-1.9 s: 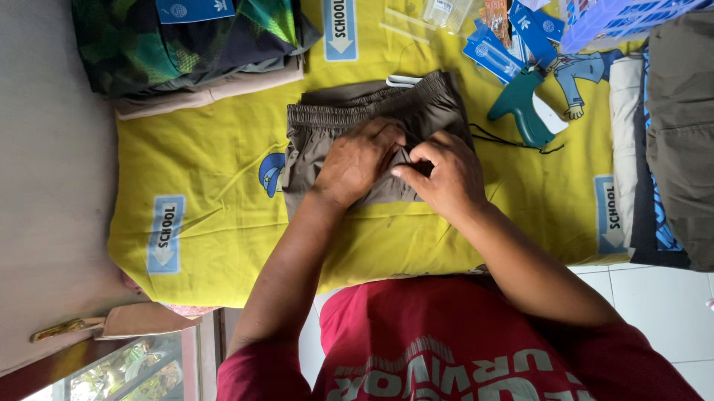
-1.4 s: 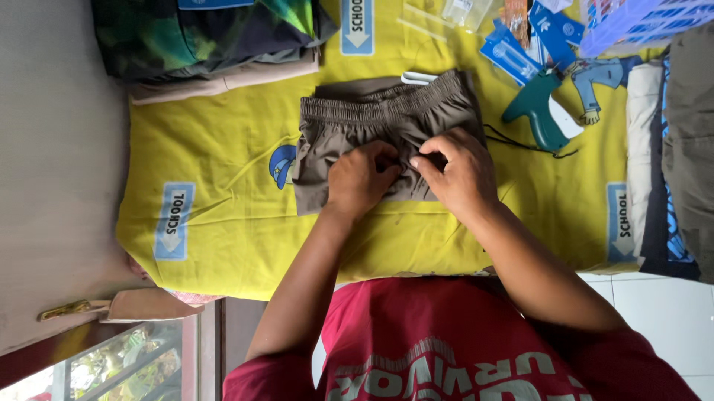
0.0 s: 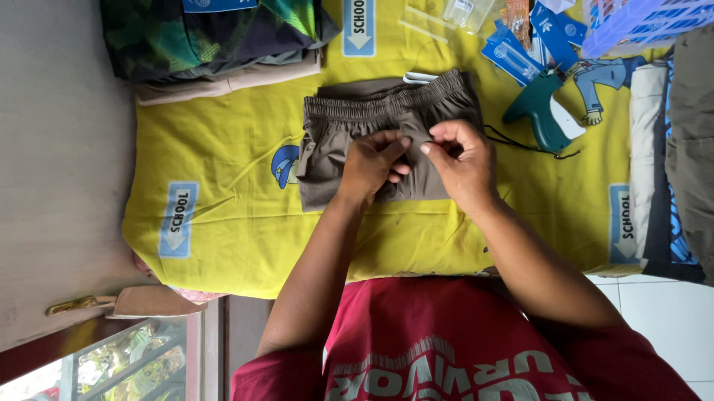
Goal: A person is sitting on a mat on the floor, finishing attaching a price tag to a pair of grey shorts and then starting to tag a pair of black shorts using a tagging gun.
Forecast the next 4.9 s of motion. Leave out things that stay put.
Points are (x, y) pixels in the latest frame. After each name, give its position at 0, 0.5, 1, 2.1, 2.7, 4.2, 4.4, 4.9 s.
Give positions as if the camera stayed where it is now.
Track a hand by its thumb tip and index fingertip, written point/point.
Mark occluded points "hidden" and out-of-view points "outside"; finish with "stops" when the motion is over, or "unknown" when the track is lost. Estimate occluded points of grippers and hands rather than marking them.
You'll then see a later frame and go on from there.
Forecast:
left hand: (407, 143)/(407, 137) (412, 146)/(410, 140) (418, 146)/(410, 137) (421, 162)/(412, 144) (407, 154)/(406, 148) (410, 148)/(407, 140) stops
right hand: (426, 146)/(433, 132) (429, 145)/(439, 133) (439, 140)/(450, 129) (444, 136)/(457, 126) (446, 138)/(459, 128) (427, 140)/(428, 133) (428, 145)/(424, 144) (419, 150)/(421, 146)

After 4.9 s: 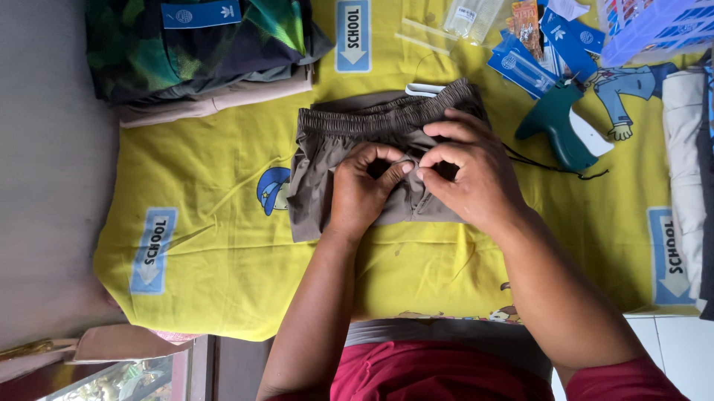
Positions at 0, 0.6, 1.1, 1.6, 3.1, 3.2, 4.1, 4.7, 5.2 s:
left hand: (410, 165)/(404, 154) (408, 168)/(409, 159) (406, 172)/(388, 155) (408, 163)/(391, 150) (416, 160)/(411, 146) (412, 156)/(411, 148) (419, 159)/(419, 145) (411, 151)/(414, 148) (412, 155)/(408, 152)
right hand: (424, 171)/(425, 166) (435, 171)/(428, 156) (430, 167)/(437, 159) (416, 176)/(421, 166) (426, 150)/(427, 139) stops

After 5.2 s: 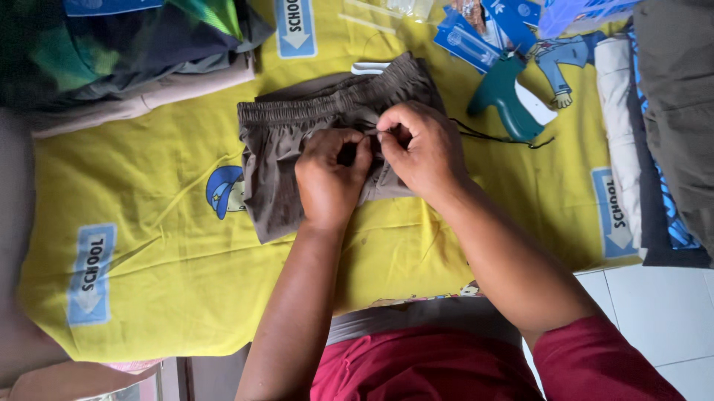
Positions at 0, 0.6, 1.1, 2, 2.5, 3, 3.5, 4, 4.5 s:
blue paper hang tag: (510, 21) (510, 21) (510, 21) (497, 6) (429, 56) (397, 144) (391, 113) (389, 134) (390, 131)
right hand: (383, 132)/(381, 125) (381, 132)/(381, 124) (381, 134)/(381, 125) (487, 31)/(507, 1) (432, 45)/(440, 60) (386, 139)/(395, 144) (391, 116)/(402, 94) (367, 145)/(356, 121) (365, 127)/(370, 116)

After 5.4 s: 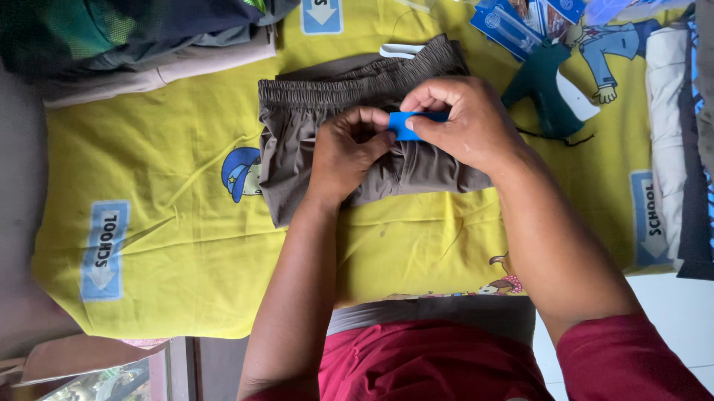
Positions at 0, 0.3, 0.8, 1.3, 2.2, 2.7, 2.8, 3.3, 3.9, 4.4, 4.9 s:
blue paper hang tag: (419, 125) (425, 125) (421, 124) (417, 123) (412, 129) (409, 121) (410, 121) (407, 120) (405, 119) (409, 121) (411, 111)
teal and white tagging gun: (549, 89) (549, 89) (549, 89) (549, 89) (451, 134) (444, 153) (444, 153) (439, 152) (433, 150) (432, 150) (440, 143)
left hand: (399, 138)/(391, 121) (396, 143)/(390, 111) (388, 129)/(378, 99) (391, 128)/(371, 101) (385, 130)/(364, 99) (387, 129)/(358, 100) (388, 130)/(358, 99) (389, 130)/(358, 101) (390, 129)/(365, 96) (390, 138)/(372, 85) (383, 133)/(351, 71)
right hand: (411, 125)/(405, 110) (419, 118)/(409, 112) (411, 120)/(406, 109) (407, 118)/(406, 109) (466, 155)/(455, 110) (464, 152)/(439, 124) (458, 150)/(437, 125) (449, 149)/(431, 127) (445, 149)/(428, 126) (439, 145)/(429, 127) (429, 130)/(431, 120)

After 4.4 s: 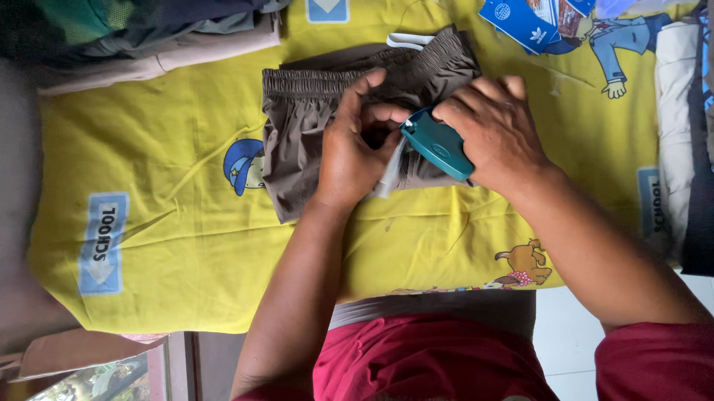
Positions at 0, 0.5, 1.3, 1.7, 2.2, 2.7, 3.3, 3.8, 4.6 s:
blue paper hang tag: (417, 114) (419, 103) (420, 115) (423, 122) (423, 123) (421, 123) (419, 110) (429, 110) (436, 109)
teal and white tagging gun: (440, 144) (448, 136) (462, 139) (467, 145) (466, 149) (463, 149) (446, 146) (453, 150) (547, 53)
left hand: (397, 131)/(380, 76) (391, 126)/(359, 61) (411, 131)/(367, 53) (413, 134)/(385, 61) (416, 138)/(379, 62) (413, 137)/(384, 65) (399, 131)/(341, 58) (409, 129)/(348, 58) (380, 106)/(358, 73)
right hand: (446, 139)/(437, 120) (437, 123)/(440, 113) (434, 119)/(433, 115) (430, 130)/(437, 123) (439, 134)/(444, 130) (439, 133)/(451, 133) (444, 137)/(438, 117) (457, 149)/(451, 122) (551, 78)/(566, 42)

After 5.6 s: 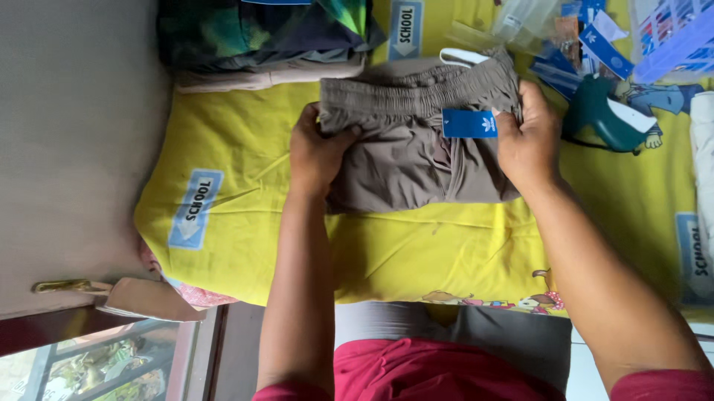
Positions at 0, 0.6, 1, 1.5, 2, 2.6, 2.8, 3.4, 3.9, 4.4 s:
grey-brown folded shorts: (422, 136) outside outside outside (266, 2) outside outside outside stops
blue paper hang tag: (472, 124) outside outside outside outside outside stops
left hand: (353, 130)/(333, 106) outside outside (274, 2)/outside (288, 18)/(286, 7) outside outside outside outside (283, 20)/outside
right hand: (501, 110)/(500, 96) outside outside outside outside outside outside outside outside outside

